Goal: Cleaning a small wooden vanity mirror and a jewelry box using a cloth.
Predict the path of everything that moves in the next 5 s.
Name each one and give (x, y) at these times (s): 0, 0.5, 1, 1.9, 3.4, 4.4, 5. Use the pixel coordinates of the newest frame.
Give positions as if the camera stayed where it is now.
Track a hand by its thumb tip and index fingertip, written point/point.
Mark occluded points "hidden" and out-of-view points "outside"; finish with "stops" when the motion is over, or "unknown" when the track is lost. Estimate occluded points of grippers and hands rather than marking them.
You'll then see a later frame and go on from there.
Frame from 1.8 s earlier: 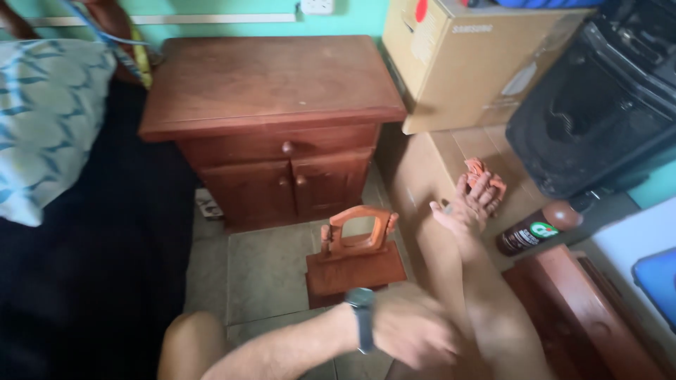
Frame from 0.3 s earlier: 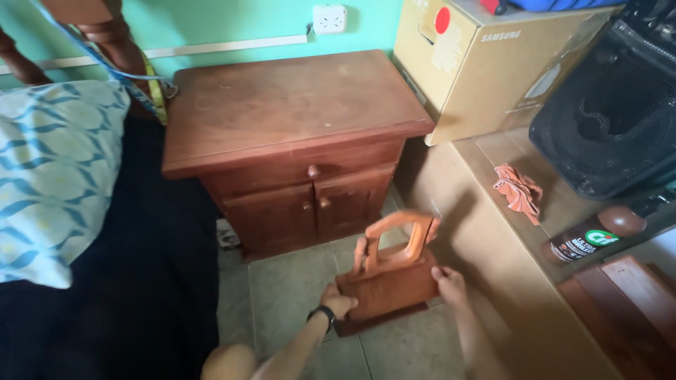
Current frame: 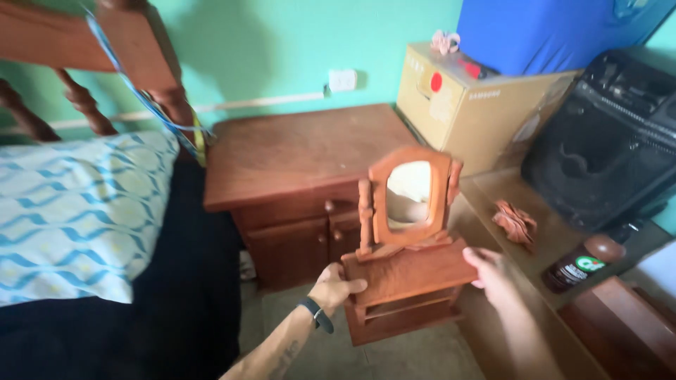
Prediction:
wooden jewelry box with vanity mirror: (407, 256) (318, 114) (281, 32) (278, 35) (284, 41) (284, 43) (283, 48)
left hand: (363, 282)/(356, 270) (257, 134)/(259, 136) (218, 41)/(222, 40) (228, 48)/(232, 47) (262, 130)/(246, 115) (259, 129)/(243, 115) (265, 130)/(224, 107)
right hand: (466, 251)/(464, 252) (421, 120)/(426, 123) (364, 44)/(369, 47) (337, 40)/(339, 44) (323, 123)/(339, 104) (322, 128)/(337, 103) (318, 133)/(339, 111)

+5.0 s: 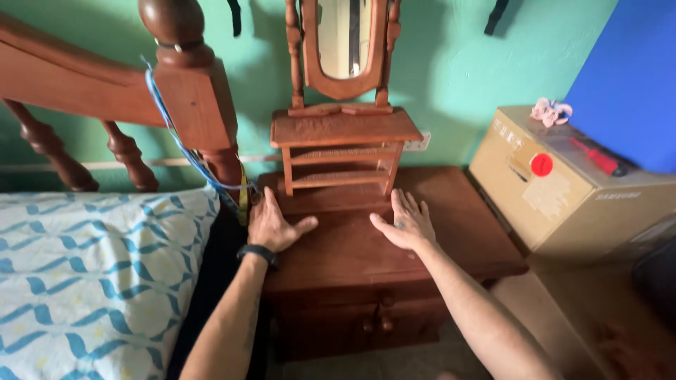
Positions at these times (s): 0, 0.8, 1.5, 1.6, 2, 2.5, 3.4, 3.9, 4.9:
orange cloth: (625, 354) (625, 354) (625, 354) (625, 354) (625, 354) (625, 354) (617, 323) (499, 210) (435, 73)
left hand: (312, 216)/(264, 181) (330, 86)/(304, 69) (323, 87)/(298, 73) (315, 100)/(290, 80) (280, 173)/(251, 153) (291, 222)/(275, 176) (313, 223)/(284, 177) (308, 63)/(265, 31) (324, 81)/(319, 67)
right hand: (373, 218)/(398, 187) (371, 218)/(397, 189) (369, 220)/(396, 191) (369, 220)/(396, 192) (366, 220)/(397, 189) (480, 324)/(490, 310) (645, 321)/(643, 321) (495, 187)/(506, 170) (459, 15)/(458, 18)

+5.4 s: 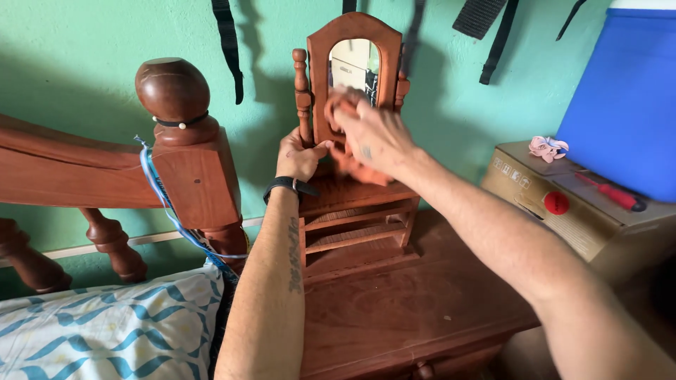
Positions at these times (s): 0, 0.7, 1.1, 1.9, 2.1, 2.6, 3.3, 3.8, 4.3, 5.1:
wooden jewelry box with vanity mirror: (354, 179) (359, 178) (352, 184) (352, 185) (357, 178) (355, 180) (359, 180) (356, 180) (353, 181) (365, 189)
orange cloth: (351, 142) (360, 103) (358, 155) (367, 155) (384, 109) (371, 136) (378, 109) (387, 149) (396, 179) (491, 290)
left hand: (332, 142)/(326, 128) (333, 147)/(325, 133) (333, 149)/(327, 133) (334, 149)/(328, 136) (333, 149)/(328, 135) (333, 151)/(328, 135) (336, 150)/(328, 136) (334, 151)/(329, 136) (334, 150)/(328, 136) (328, 236)/(297, 214)
right hand: (352, 124)/(341, 118) (349, 77)/(350, 69) (364, 142)/(345, 133) (361, 149)/(363, 143) (380, 92)/(375, 90) (358, 105)/(354, 101) (381, 93)/(355, 82) (395, 127)/(376, 85) (385, 155)/(372, 147) (482, 283)/(473, 271)

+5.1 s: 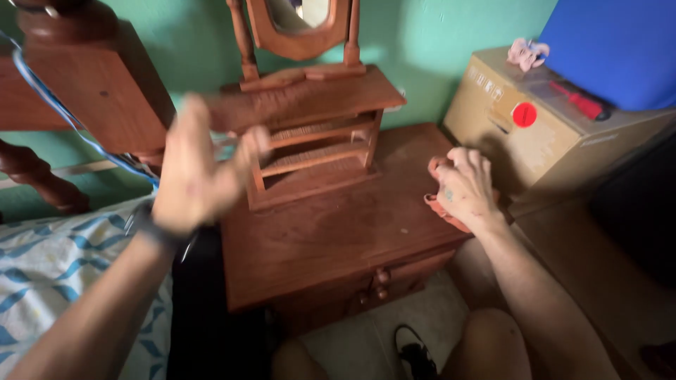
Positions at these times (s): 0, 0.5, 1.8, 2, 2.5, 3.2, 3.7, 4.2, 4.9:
orange cloth: (449, 195) (407, 211) (468, 192) (425, 192) (434, 162) (464, 203) stops
left hand: (266, 142)/(228, 119) (289, 208)/(250, 165) (278, 212)/(242, 149) (280, 213)/(246, 148) (291, 239)/(257, 212) (299, 260)/(255, 228) (293, 254)/(256, 218) (298, 259)/(261, 219) (310, 273)/(277, 239)
right hand: (441, 190)/(433, 179) (391, 228)/(385, 208) (429, 179)/(442, 148) (412, 169)/(408, 154) (412, 151)/(423, 133) (402, 192)/(411, 158) (389, 197)/(394, 168) (390, 199)/(395, 170) (401, 185)/(401, 170)

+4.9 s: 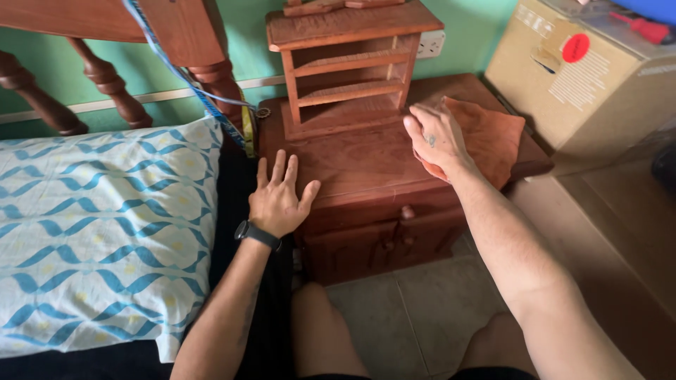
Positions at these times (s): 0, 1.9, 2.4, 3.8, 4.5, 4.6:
small wooden drawer with jewelry: hidden outside outside (362, 124) (362, 118) (362, 116)
right hand: (410, 118)/(412, 107) outside outside (408, 129)/(407, 113) (412, 124)/(415, 97) (412, 122)/(422, 90)

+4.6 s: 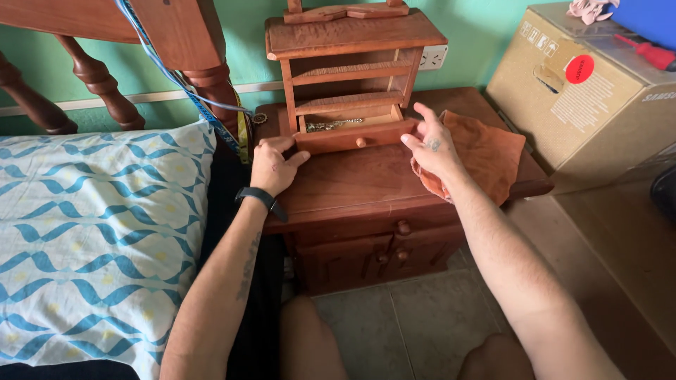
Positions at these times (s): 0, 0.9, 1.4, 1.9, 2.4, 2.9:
left hand: (306, 158)/(294, 146) (305, 139)/(283, 112) (301, 143)/(288, 123) (300, 140)/(285, 123) (298, 136)/(277, 118) (300, 136)/(277, 116)
right hand: (405, 137)/(417, 105) (398, 127)/(409, 103) (395, 126)/(399, 112) (398, 124)/(403, 110) stops

